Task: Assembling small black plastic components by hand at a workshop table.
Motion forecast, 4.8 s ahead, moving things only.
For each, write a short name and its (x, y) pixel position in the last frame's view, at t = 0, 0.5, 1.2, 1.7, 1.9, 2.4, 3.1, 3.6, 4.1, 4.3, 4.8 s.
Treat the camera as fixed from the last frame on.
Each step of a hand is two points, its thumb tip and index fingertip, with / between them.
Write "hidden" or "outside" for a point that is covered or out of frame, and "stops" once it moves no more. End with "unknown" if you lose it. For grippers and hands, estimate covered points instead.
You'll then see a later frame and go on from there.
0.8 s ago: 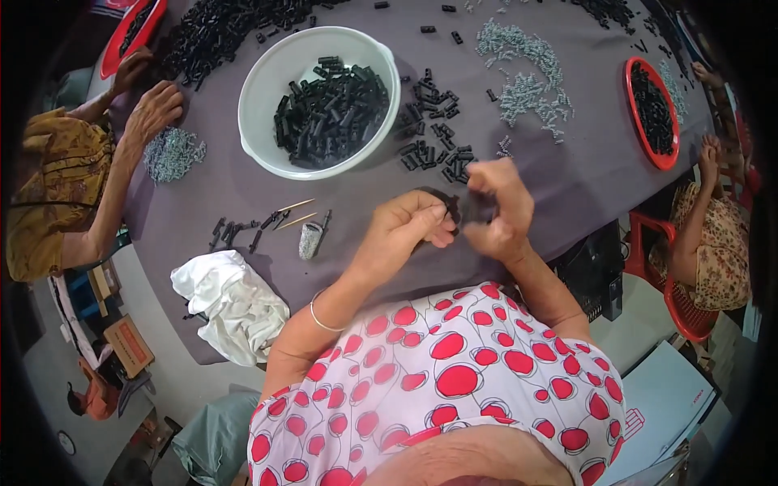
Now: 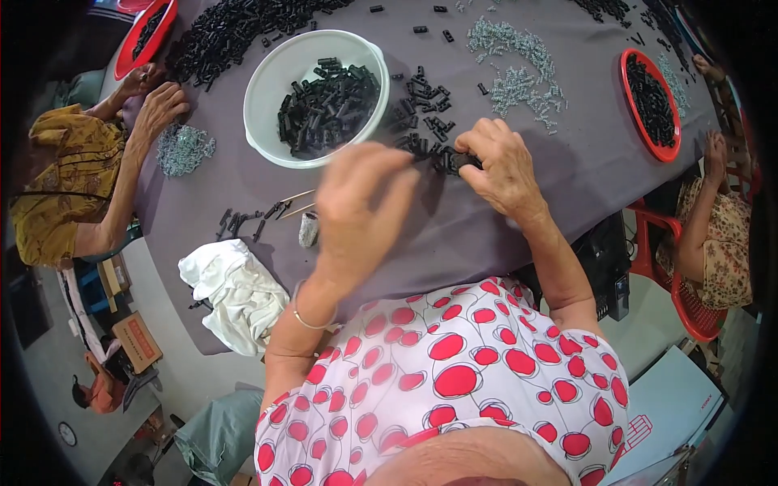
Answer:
dark stubby hand tool: (469, 162) (463, 179) (464, 209) (510, 158) (515, 164) (471, 214) (468, 222) (469, 241) (486, 172) (485, 168) (487, 165)
small black plastic sleeve: hidden (438, 186) (440, 200) (442, 204) (449, 201) (442, 203) (448, 207) (451, 239) (457, 226) (458, 225) (455, 211)
left hand: (403, 176)/(396, 157) (427, 185)/(429, 177) (426, 203)/(432, 189) (431, 209)/(434, 196) (437, 206)/(439, 193) (439, 209)/(438, 188) (437, 208)/(442, 190) (446, 232)/(454, 230) (446, 226)/(453, 226) (448, 227)/(455, 225) (445, 213)/(454, 215)
right hand: (467, 166)/(463, 151) (462, 184)/(464, 160) (469, 208)/(468, 187) (511, 162)/(509, 145) (509, 174)/(510, 155) (478, 219)/(471, 202) (475, 224)/(460, 195) (473, 242)/(461, 223) (494, 176)/(481, 156) stops

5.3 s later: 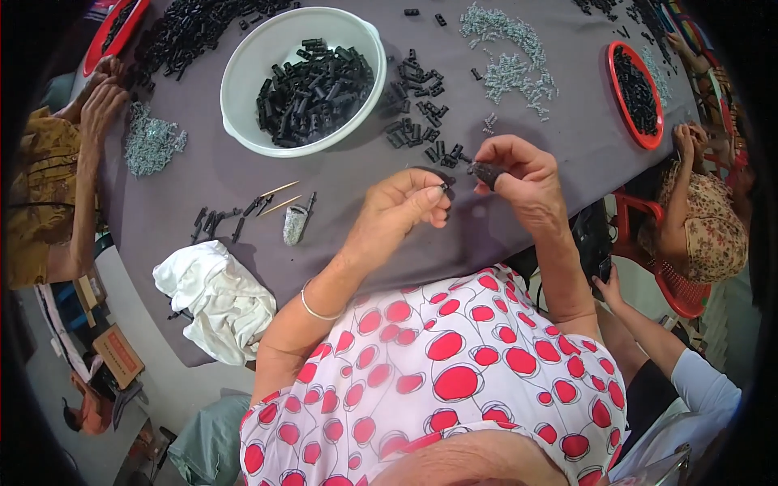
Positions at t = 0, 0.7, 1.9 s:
dark stubby hand tool: (487, 174) (468, 192) (448, 211)
tiny grey plastic pin: (470, 169) (452, 187) hidden
right hand: (491, 179)/(478, 158) (470, 201)/(466, 176) (446, 209)/(449, 174)

